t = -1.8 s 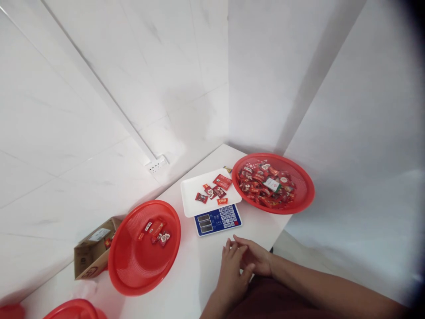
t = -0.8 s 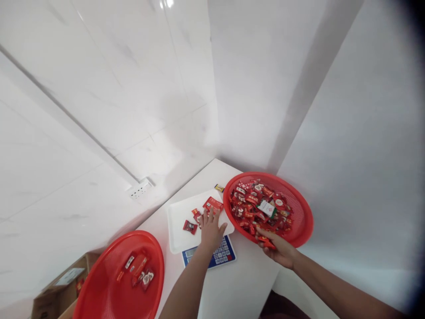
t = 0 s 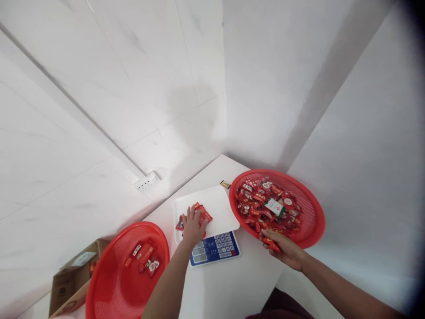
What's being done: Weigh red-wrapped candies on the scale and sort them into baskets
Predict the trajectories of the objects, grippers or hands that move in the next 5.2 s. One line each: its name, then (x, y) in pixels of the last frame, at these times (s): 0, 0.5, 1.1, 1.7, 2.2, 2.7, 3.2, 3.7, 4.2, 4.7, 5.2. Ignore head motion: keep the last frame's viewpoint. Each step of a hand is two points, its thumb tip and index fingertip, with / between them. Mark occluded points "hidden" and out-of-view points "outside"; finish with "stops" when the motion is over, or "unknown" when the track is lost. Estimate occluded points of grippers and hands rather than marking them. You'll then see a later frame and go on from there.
red plastic basket: (128, 271) (128, 271) (128, 271) (128, 271) (128, 271) (128, 271) (143, 309) outside outside stops
small orange-red candy: (208, 247) (208, 247) (206, 235) (209, 229) (212, 225) stops
left hand: (205, 222)/(201, 212) (199, 239)/(194, 218) (210, 223)/(202, 206) (210, 232)/(197, 209) (203, 220)/(196, 210) (174, 245)/(162, 236) outside outside (117, 308)/(95, 301) (160, 318)/(154, 285) (170, 275)/(172, 267)

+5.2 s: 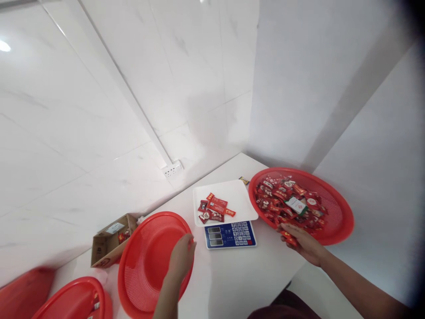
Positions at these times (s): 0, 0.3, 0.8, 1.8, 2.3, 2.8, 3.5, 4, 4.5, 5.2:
dark red and white candy: (205, 216) (204, 213) (181, 220) (182, 241) stops
dark red candy with white logo: (216, 215) (216, 215) (216, 215) (217, 215) (174, 232) (161, 247) stops
dark red square candy: (203, 206) (203, 206) (203, 206) (203, 206) (203, 206) (204, 205) (151, 280) stops
large flat red packet: (218, 205) (218, 205) (218, 205) (218, 205) (218, 205) (218, 205) (219, 203) (201, 205) (160, 261) (160, 261)
left hand: (194, 244)/(194, 239) (208, 216)/(206, 213) (182, 220)/(183, 219) (217, 217)/(216, 211) (178, 226)/(176, 225) (203, 208)/(203, 200) (212, 214)/(218, 200) (199, 210)/(200, 198) (211, 220)/(214, 211) (208, 196)/(210, 194)

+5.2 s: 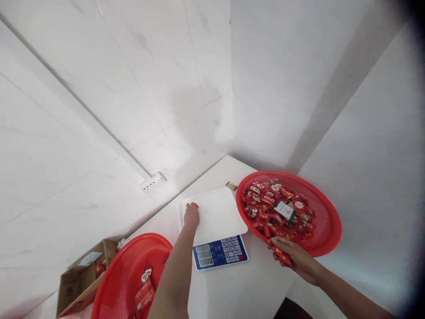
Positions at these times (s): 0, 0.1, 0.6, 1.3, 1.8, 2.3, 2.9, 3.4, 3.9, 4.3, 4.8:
small orange-red candy: (196, 206) (192, 207) (178, 234) (153, 281) stops
small orange-red candy: (278, 253) (278, 252) (262, 254) (242, 270) (217, 212) stops
small orange-red candy: (286, 260) (285, 259) (270, 260) (236, 273) (234, 281) (194, 219) stops
left hand: (194, 211)/(196, 207) (192, 211)/(193, 209) (178, 276)/(176, 266) (235, 289)/(232, 280) (231, 296)/(228, 287) (199, 229)/(188, 219) (221, 278)/(214, 264) (234, 264)/(229, 254) (236, 262)/(232, 254) (247, 251)/(242, 240) (233, 247)/(241, 250)
right hand: (271, 239)/(270, 246) (270, 239)/(271, 246) (262, 254)/(256, 241) (235, 286)/(235, 281) (225, 269)/(224, 262) (263, 239)/(259, 235) (264, 232)/(257, 214) (261, 228)/(255, 213) (273, 218)/(262, 208) (268, 219)/(264, 214) (239, 268)/(235, 257)

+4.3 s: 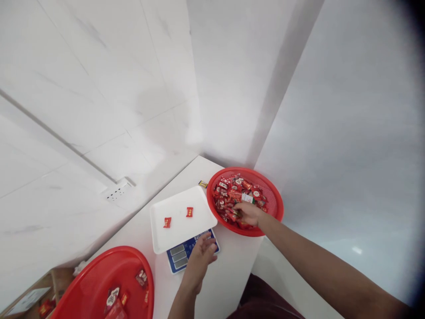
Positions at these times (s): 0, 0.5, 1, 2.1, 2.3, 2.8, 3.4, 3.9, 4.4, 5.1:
red packet with black and white print: hidden (204, 239) (198, 237) (181, 223) stops
red, white and gold candy: hidden hidden hidden (213, 278) (217, 283) (212, 284) (215, 287) (196, 222) stops
small red and white candy: hidden hidden (196, 262) (205, 297) (203, 294) (196, 289) (193, 294) (192, 288) (214, 298) (214, 290)
slim red candy: hidden (223, 264) (222, 256) hidden hidden (236, 309) (239, 306) (221, 254) (241, 313) (242, 310)
left hand: (214, 242)/(211, 234) (202, 241)/(209, 242) (190, 252)/(192, 249) (204, 283)/(204, 282) (208, 288)/(208, 287) (204, 293)/(203, 288) (200, 292)/(200, 299) (200, 302)/(194, 291) (222, 313)/(204, 281) (212, 304)/(213, 306)
right hand: (232, 210)/(229, 206) (208, 260)/(204, 250) (199, 242)/(202, 245) (210, 284)/(211, 286) (213, 289)/(216, 292) (208, 291)/(209, 293) (211, 293)/(215, 297) (204, 237)/(205, 240) (209, 304)/(214, 309) (212, 297)/(215, 299)

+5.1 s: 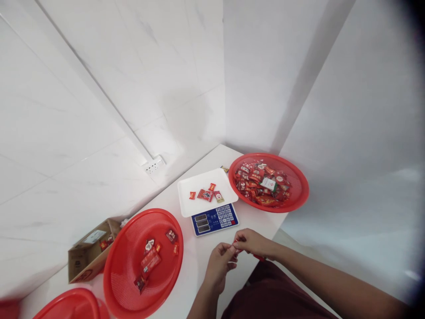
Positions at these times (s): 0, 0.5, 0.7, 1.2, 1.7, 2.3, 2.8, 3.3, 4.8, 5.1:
red plastic basket: (68, 307) (68, 307) (68, 307) (68, 307) (68, 307) (68, 307) (68, 307) (68, 307) (68, 307) (128, 287)
small red and white candy: (234, 245) (231, 237) (232, 235) (201, 202) stops
slim red candy: (260, 257) (254, 248) (255, 248) (256, 233) (241, 238) (236, 246) (231, 247) (229, 243) (202, 192) (202, 192)
left hand: (234, 245)/(234, 250) (229, 233)/(230, 237) (231, 232)/(230, 235) (203, 201)/(197, 203) (249, 229)/(247, 237) (234, 240)/(235, 245) (228, 243)/(227, 248) (225, 239)/(224, 245) (178, 242)/(174, 238) (165, 249)/(154, 244)
right hand: (234, 245)/(236, 248) (230, 233)/(233, 236) (231, 231)/(233, 234) (237, 212)/(239, 217) (234, 225)/(233, 225) (234, 241)/(236, 243) (229, 244)/(229, 246) (227, 243)/(229, 244) (246, 207)/(241, 196) (254, 210)/(247, 200)

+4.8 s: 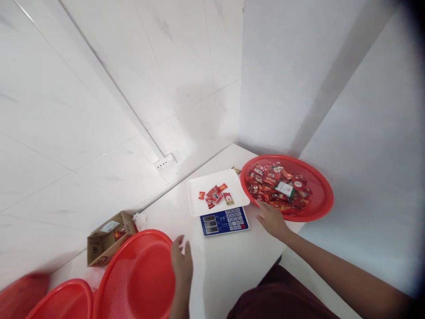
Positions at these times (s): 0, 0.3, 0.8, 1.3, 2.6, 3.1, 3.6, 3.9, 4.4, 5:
red plastic basket: (136, 279) (139, 278) (157, 260) (158, 243) stops
small orange-red candy: (222, 187) (222, 187) (222, 187) (222, 187) (222, 187) (222, 187) (222, 187) (222, 187) (221, 185) (197, 200)
small orange-red candy: (202, 195) (202, 195) (202, 195) (202, 194) hidden (160, 247) stops
red packet with black and white print: (214, 196) (214, 196) (214, 196) (214, 196) (214, 196) (219, 195) (192, 212) (171, 224) (169, 236) (169, 236)
red, white and gold candy: (228, 198) (228, 198) (228, 198) (228, 198) (228, 198) (228, 198) (228, 198) (228, 198) (228, 198) (204, 204)
small red and white candy: (210, 203) (210, 203) (210, 203) (210, 203) (176, 210) (186, 195) stops
slim red candy: (211, 192) (211, 192) (211, 192) (211, 192) (211, 192) (197, 201) (180, 212) (167, 220) (160, 230) (160, 230)
left hand: (186, 241)/(183, 236) (174, 245)/(163, 239) (194, 254)/(188, 234) (206, 201)/(205, 191) (172, 218)/(171, 214) (226, 200)/(220, 184) unknown
right hand: (258, 212)/(254, 200) (267, 215)/(260, 205) (268, 217)/(260, 204) (269, 219)/(260, 205) stops

